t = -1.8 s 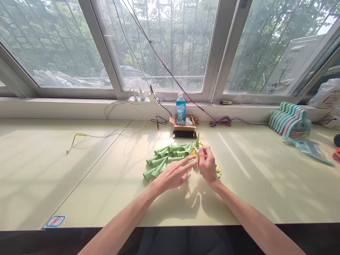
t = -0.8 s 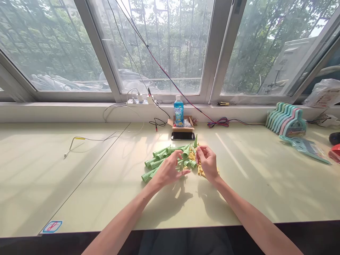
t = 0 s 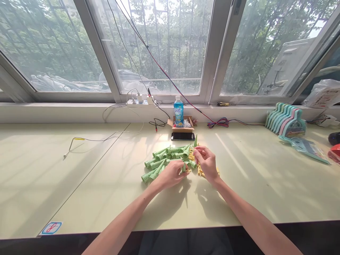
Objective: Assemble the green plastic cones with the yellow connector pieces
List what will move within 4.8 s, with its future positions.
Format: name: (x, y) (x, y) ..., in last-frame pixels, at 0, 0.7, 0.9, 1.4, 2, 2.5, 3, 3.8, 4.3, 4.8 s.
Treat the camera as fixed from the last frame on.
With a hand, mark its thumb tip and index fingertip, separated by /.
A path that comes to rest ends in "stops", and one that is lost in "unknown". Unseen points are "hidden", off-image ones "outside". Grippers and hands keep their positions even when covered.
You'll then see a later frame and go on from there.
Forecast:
green plastic cone: (183, 168) (177, 159) (175, 157) (174, 156) (175, 156) (175, 156) (176, 157) (177, 158) stops
yellow connector piece: hidden hidden (192, 153) (190, 153) (185, 157) (184, 158) (184, 159) (182, 162) stops
left hand: (190, 172)/(188, 175) (184, 154)/(181, 159) (184, 154)/(180, 158) (182, 153)/(178, 158) (183, 154)/(178, 158) (183, 154)/(179, 159) (184, 155)/(179, 160) (185, 156)/(181, 161) stops
right hand: (195, 150)/(195, 151) (193, 152)/(193, 153) (192, 152)/(192, 153) (191, 154)/(190, 155) (187, 158)/(186, 158) (188, 157)/(187, 158) (187, 158)/(186, 159) (186, 160)/(184, 162) (185, 160)/(187, 165) (186, 158)/(189, 166)

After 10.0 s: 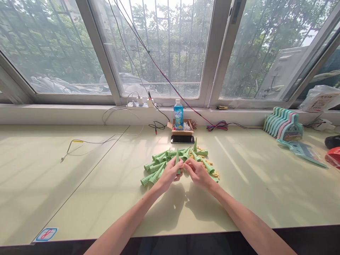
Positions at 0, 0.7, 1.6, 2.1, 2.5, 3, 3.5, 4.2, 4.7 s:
green plastic cone: (178, 161) (178, 160) (180, 160) (185, 169) (194, 164) (208, 143) (203, 147) stops
yellow connector piece: (183, 168) (183, 167) hidden hidden hidden hidden (205, 149) stops
left hand: (186, 162)/(181, 166) (186, 161)/(181, 166) (187, 162)/(183, 168) (188, 172)/(190, 173) (193, 171)/(191, 165) (196, 185)/(190, 192) (195, 184)/(189, 191) (194, 184)/(188, 189) (193, 183)/(186, 188)
right hand: (185, 165)/(187, 170) (184, 167)/(190, 173) (188, 160)/(192, 170) (185, 163)/(186, 166) (201, 153)/(200, 159) (210, 136)/(211, 141) (202, 139)/(206, 146) (206, 143)/(207, 146) (195, 158)/(197, 156)

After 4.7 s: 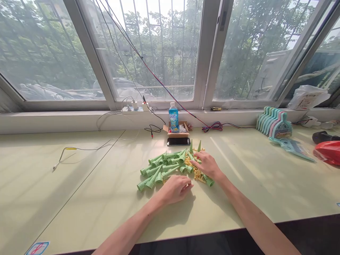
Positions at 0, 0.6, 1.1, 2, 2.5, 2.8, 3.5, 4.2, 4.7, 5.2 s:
green plastic cone: (201, 165) (197, 161) (184, 159) (175, 161) stops
yellow connector piece: hidden hidden hidden hidden hidden (192, 164) (184, 162) (183, 164) stops
left hand: (190, 185)/(183, 191) (193, 187)/(184, 192) (182, 163)/(182, 166) (178, 160)/(175, 165) (183, 163)/(178, 168) (183, 163)/(179, 168) (179, 161)/(176, 166) (180, 162)/(177, 166) (181, 163)/(178, 167) (182, 165)/(180, 167)
right hand: (192, 160)/(193, 158) (193, 160)/(195, 162) (188, 163)/(188, 163) (187, 163)/(185, 163) (192, 164)/(190, 166) (194, 164)/(191, 167) (187, 164)/(183, 166) stops

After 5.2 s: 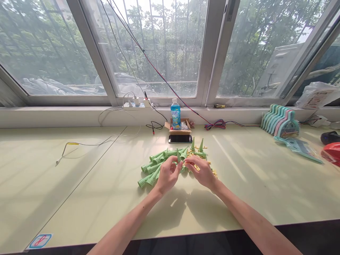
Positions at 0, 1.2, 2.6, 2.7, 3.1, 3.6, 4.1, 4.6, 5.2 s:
green plastic cone: (179, 159) (177, 157) (183, 160) (184, 160) (185, 161) (185, 169) (186, 170) (187, 160) (183, 167)
yellow connector piece: (183, 163) (183, 164) (187, 163) (187, 163) (190, 158) (188, 160) (188, 161) (192, 156) (188, 165)
left hand: (183, 163)/(181, 164) (181, 159)/(178, 164) (184, 166)/(183, 168) (184, 166)/(184, 168) (183, 165)/(185, 161) (184, 161)/(184, 162) (186, 167)/(185, 163) (179, 159)/(181, 173) (182, 160)/(187, 178)
right hand: (187, 164)/(184, 164) (186, 166)/(184, 164) (188, 163)/(192, 170) (188, 162)/(193, 170) (191, 158)/(193, 166) (190, 162)/(190, 166) (190, 161)/(191, 167) (194, 158)/(194, 163) (191, 163)/(190, 169)

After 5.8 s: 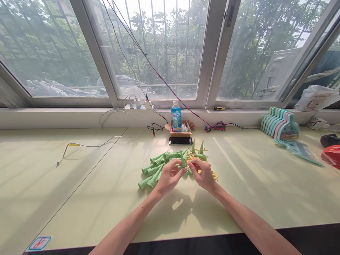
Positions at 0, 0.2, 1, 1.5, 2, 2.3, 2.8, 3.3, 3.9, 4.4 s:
green plastic cone: (183, 161) (185, 163) (186, 169) (186, 170) (186, 165) (189, 163) (185, 168) (183, 161) (185, 167) (187, 163)
yellow connector piece: (188, 166) (189, 164) (189, 164) (189, 163) (191, 162) (194, 162) (189, 168) (188, 166) (189, 162) (190, 159)
left hand: (187, 168)/(184, 168) (187, 169)/(187, 168) (184, 163)/(185, 179) (188, 170)/(184, 167) (189, 171)/(185, 164) (179, 161)/(186, 175) (183, 162)/(186, 177) (189, 169)/(184, 174) (187, 170)/(188, 171) (184, 161)/(184, 164)

